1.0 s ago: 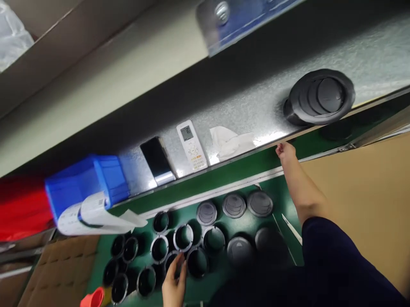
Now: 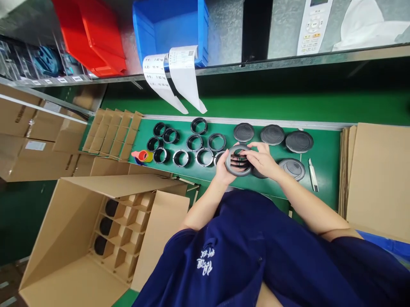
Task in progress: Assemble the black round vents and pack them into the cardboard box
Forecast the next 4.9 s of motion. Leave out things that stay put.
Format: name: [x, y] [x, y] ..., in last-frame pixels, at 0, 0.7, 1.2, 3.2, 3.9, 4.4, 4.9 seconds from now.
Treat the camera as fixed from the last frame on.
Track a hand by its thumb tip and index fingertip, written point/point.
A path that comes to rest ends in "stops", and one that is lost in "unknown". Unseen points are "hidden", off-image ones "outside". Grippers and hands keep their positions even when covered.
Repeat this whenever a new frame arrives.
black round louvered vent: [239, 160] [235, 173] [232, 165] [152, 210] [117, 250] [106, 261] [109, 259]
black round louvered vent: [259, 171] [259, 171] [259, 171] hidden [127, 234] [115, 243] [116, 240]
left hand: [228, 148]/[239, 143] [225, 160]/[239, 163] [224, 159]/[233, 159] [165, 214]/[146, 206] [120, 249]/[108, 252] [115, 250]/[110, 251] [169, 188]/[161, 175]
right hand: [247, 155]/[239, 154] [235, 188]/[232, 168] [228, 176]/[228, 153] unknown

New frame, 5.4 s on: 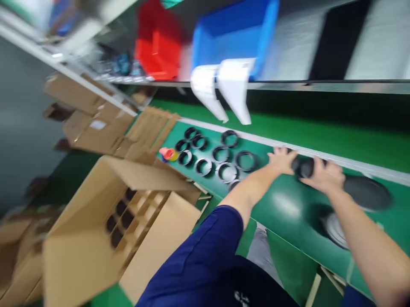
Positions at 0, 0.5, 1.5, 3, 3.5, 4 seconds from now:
black round louvered vent: [291, 160] [171, 208] [146, 200] hidden [144, 198] [144, 198]
black round louvered vent: [309, 169] [216, 190] [157, 187] hidden [152, 185] [152, 185]
black round louvered vent: [366, 193] hidden hidden [369, 191] [303, 207] [121, 257]
black round louvered vent: [338, 229] hidden hidden [337, 224] [242, 224] [171, 225]
left hand: [296, 175]/[299, 152] [183, 217]/[168, 197] [152, 199]/[147, 193] [350, 207]/[372, 184] [307, 225]/[306, 195] [137, 251]/[120, 249]
right hand: [296, 175]/[313, 161] [214, 199]/[209, 173] [150, 185]/[151, 176] [305, 212]/[339, 206] unknown

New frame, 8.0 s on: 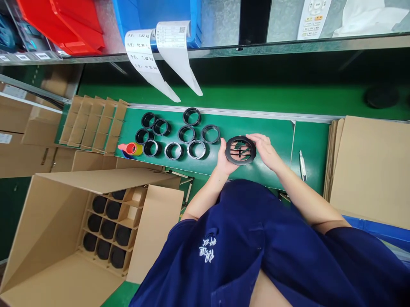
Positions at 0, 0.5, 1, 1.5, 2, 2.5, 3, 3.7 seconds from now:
black round louvered vent: [241, 150] [234, 165] [239, 144] [239, 145] [246, 150] [254, 146] stops
black round louvered vent: [381, 96] [381, 96] [381, 96] [381, 96] [298, 121] [229, 142] [229, 154] [219, 151]
left hand: [222, 139]/[243, 139] [226, 152]/[241, 154] [214, 161]/[223, 163] [226, 148]/[223, 147] [245, 145]/[238, 140] [224, 130]/[230, 127] [207, 145]/[222, 140] [196, 149]/[212, 145]
right hand: [254, 145]/[243, 140] [231, 179]/[229, 157] [232, 154]/[236, 135] [267, 114]/[273, 106] [373, 69]/[360, 87] [239, 145]/[236, 156] [226, 145]/[221, 149] [210, 160]/[206, 138]

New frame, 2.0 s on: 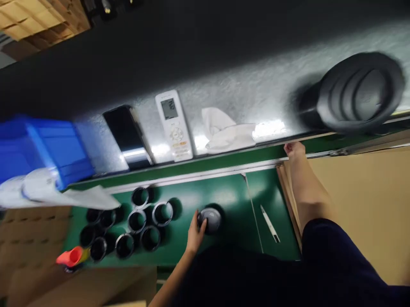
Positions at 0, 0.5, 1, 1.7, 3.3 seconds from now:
black round louvered vent: [210, 220] [212, 223] [212, 223] [212, 223] outside
black round louvered vent: [252, 176] [184, 223] [186, 238] [173, 231] outside
left hand: [205, 219]/[200, 209] [164, 230]/[177, 215] [148, 256]/[169, 237] [147, 248]/[168, 232] outside
right hand: [287, 129]/[287, 140] [177, 259]/[183, 262] [166, 256]/[170, 248] [168, 254]/[160, 224] [166, 301]/[146, 276]

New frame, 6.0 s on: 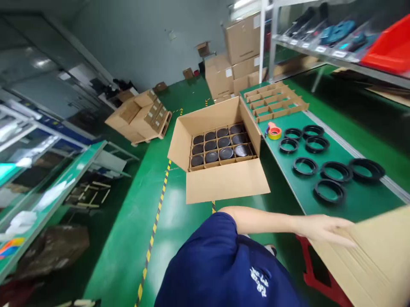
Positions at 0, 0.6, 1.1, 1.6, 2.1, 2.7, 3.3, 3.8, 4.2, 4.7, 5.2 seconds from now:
flat cardboard sheet: [372, 260] [195, 106] [214, 142] [208, 142] hidden hidden hidden hidden hidden hidden hidden
large cardboard box with dividers: [218, 147] [218, 147] [218, 147] [218, 147] [218, 148] [219, 152] [212, 138] [212, 134] [206, 136] [209, 149] [209, 152]
left hand: [362, 254]/[366, 248] [169, 157]/[185, 154] [165, 193]/[169, 190] [163, 155]/[166, 155] [210, 153]/[208, 149] [182, 176]/[183, 180] [179, 158]/[177, 161] [179, 154]/[180, 161] [179, 154]/[182, 158] [185, 150]/[184, 152] [186, 148]/[185, 150]

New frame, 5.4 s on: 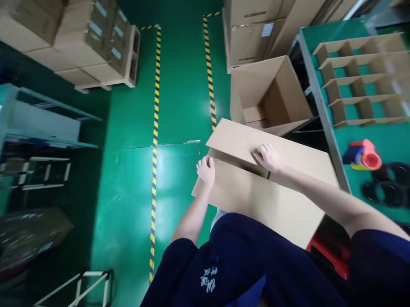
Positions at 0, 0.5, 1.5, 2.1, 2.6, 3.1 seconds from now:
large cardboard box with dividers: [264, 181] [268, 177] [265, 176] [260, 172] [258, 172] [253, 171]
left hand: [208, 159]/[204, 157] [211, 164]/[211, 170] [209, 168]/[207, 169] [212, 167]/[209, 166] [212, 165]/[211, 166] [225, 162]/[220, 152]
right hand: [250, 153]/[250, 154] [210, 140]/[217, 146] [207, 149]/[215, 155] [208, 155]/[213, 155] [207, 152]/[208, 151] [247, 142]/[246, 131]

